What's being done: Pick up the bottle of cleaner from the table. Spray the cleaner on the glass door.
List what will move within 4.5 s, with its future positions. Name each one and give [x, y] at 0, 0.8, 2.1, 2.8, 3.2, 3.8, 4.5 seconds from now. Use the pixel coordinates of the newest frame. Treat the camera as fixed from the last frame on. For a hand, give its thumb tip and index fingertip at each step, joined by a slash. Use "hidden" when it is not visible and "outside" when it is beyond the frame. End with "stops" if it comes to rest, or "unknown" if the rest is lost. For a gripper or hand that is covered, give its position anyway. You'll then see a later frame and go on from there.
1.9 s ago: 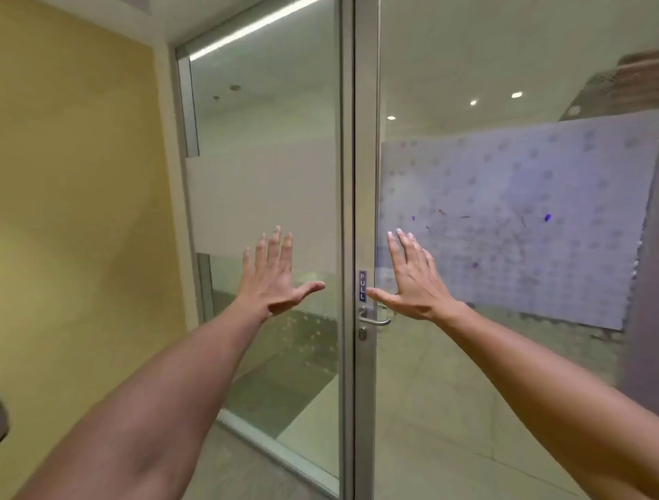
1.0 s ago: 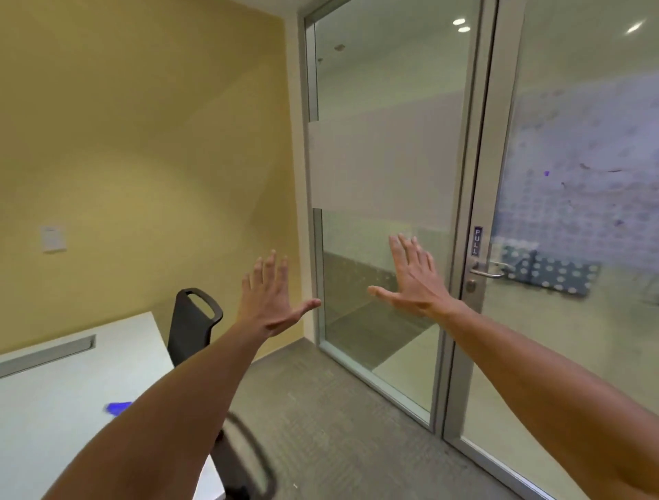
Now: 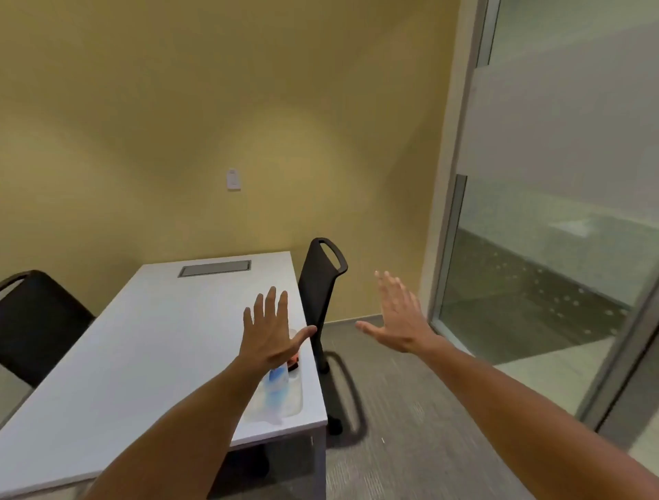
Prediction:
clear spray bottle with blue trigger head: [276, 377] [276, 377] [271, 358] [273, 355] [285, 330] [350, 337] [540, 441]
left hand: [313, 323]/[282, 288] [272, 362]/[233, 350] [262, 383]/[250, 358] [265, 385]/[254, 366] [267, 391]/[256, 365] [292, 395]/[293, 363] [414, 427]/[416, 389]
right hand: [356, 319]/[381, 269] [305, 350]/[318, 307] [259, 356]/[272, 343] [262, 350]/[272, 344] [275, 326]/[285, 318] [337, 326]/[349, 323] [527, 380]/[552, 386]

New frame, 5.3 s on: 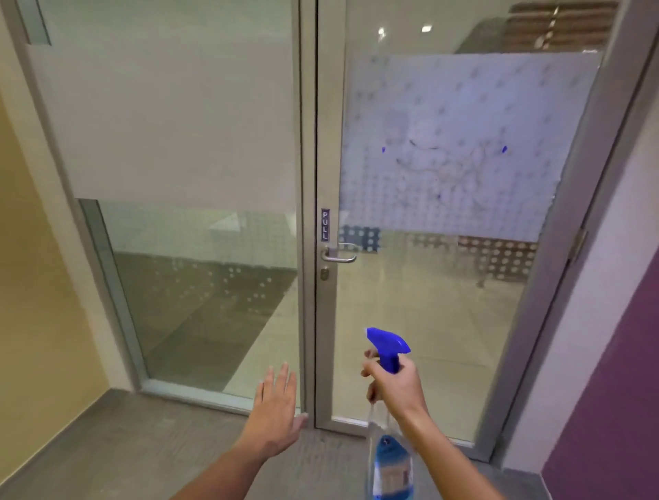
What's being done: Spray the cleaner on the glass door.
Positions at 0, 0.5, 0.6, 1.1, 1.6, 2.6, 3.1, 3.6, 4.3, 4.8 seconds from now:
clear spray bottle with blue trigger head: [388, 423] [406, 318] [417, 304] [458, 243] [422, 224] [399, 203] [402, 205] [417, 210] [445, 221] [460, 225]
right hand: [368, 368]/[369, 367] [393, 302]/[397, 306] [407, 287]/[411, 291] [444, 232]/[446, 223] [422, 192]/[422, 192] [409, 165]/[403, 176] [413, 164]/[411, 180] [433, 169]/[429, 183] [467, 175]/[462, 193] [480, 177]/[480, 193]

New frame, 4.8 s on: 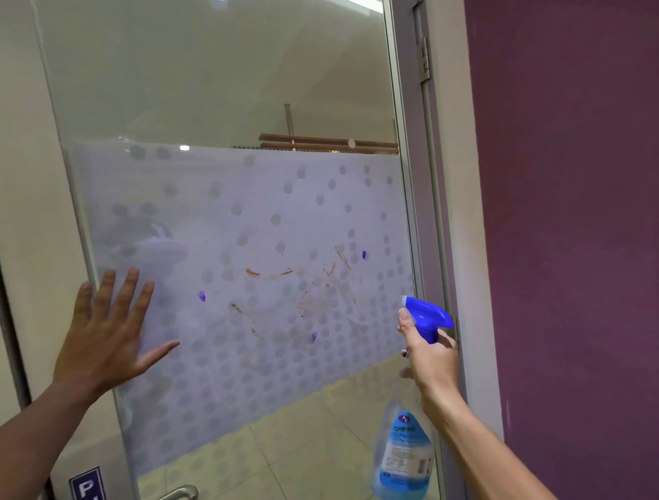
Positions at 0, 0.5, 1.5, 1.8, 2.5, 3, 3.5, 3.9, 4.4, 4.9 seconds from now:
clear spray bottle with blue trigger head: [411, 402] [439, 389] [408, 428] [370, 430] [305, 434] [340, 466] outside outside hidden hidden
left hand: [175, 339]/[142, 281] [174, 338]/[143, 281] [175, 337]/[143, 279] [175, 338]/[146, 280] [178, 354]/[145, 298] [179, 454]/[128, 400] outside outside unknown
right hand: [402, 309]/[402, 330] [440, 300]/[438, 323] [386, 373]/[398, 384] [341, 363]/[352, 372] [277, 345]/[279, 345] [304, 373]/[312, 389] [309, 469]/[326, 443] outside unknown

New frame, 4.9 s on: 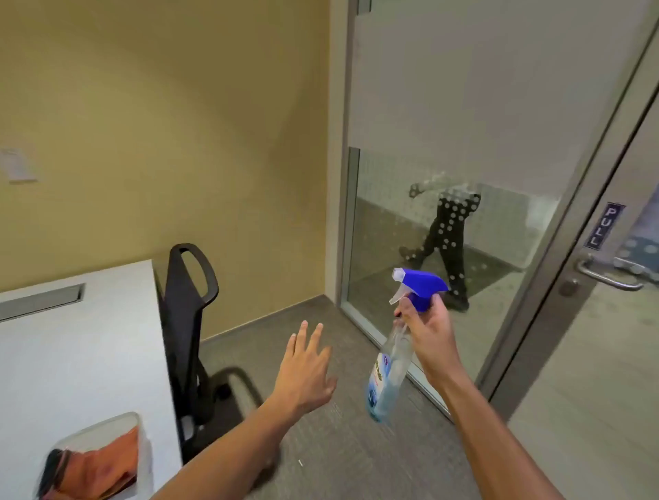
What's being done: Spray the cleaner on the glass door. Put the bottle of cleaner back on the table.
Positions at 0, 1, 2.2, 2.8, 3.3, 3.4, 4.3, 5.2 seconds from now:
clear spray bottle with blue trigger head: [397, 348] [232, 352] [69, 466] [59, 499] outside [29, 485] outside outside
left hand: [338, 375]/[328, 346] [189, 439]/[166, 422] outside/[9, 499] outside/[20, 492] outside/[15, 499] outside outside outside
right hand: [404, 300]/[404, 296] [228, 345]/[221, 325] [22, 463]/[40, 424] outside/[34, 458] outside/[4, 463] outside outside outside

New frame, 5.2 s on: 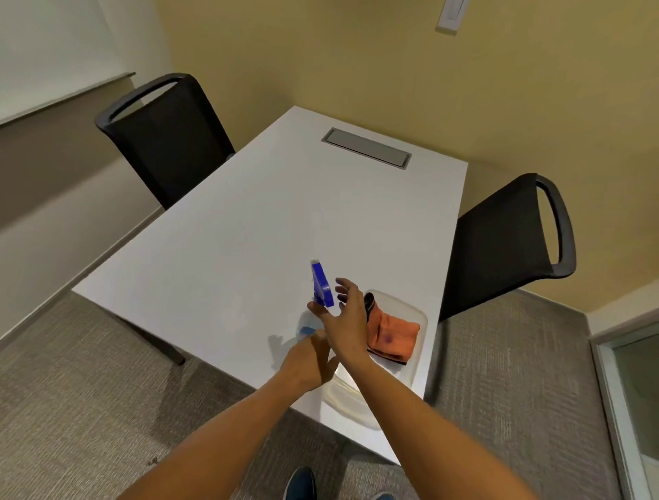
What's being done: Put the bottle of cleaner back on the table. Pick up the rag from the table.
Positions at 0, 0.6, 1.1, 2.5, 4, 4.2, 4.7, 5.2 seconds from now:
orange rag with black trim: [390, 333] [390, 333] [409, 323] [432, 316] outside outside outside hidden
left hand: [342, 349]/[330, 337] [383, 344]/[381, 316] [381, 347]/[395, 313] [415, 300]/[414, 296] outside outside outside outside
right hand: [311, 301]/[337, 278] [401, 316]/[418, 295] [404, 331]/[409, 309] [433, 298]/[427, 294] outside outside outside unknown

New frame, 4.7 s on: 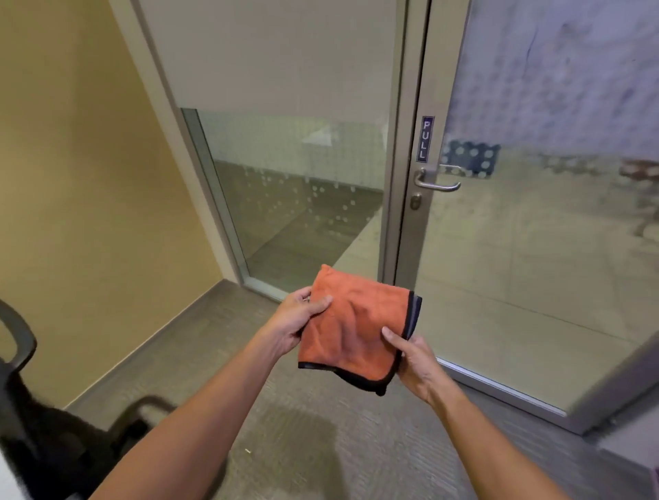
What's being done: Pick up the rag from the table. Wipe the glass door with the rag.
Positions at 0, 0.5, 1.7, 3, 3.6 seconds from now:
orange rag with black trim: [357, 328] [381, 250] [518, 209] outside outside
left hand: [334, 302]/[332, 295] [338, 257]/[341, 240] [501, 183]/[520, 201] outside outside
right hand: [379, 332]/[378, 324] [405, 264]/[408, 258] [529, 224]/[527, 177] outside outside

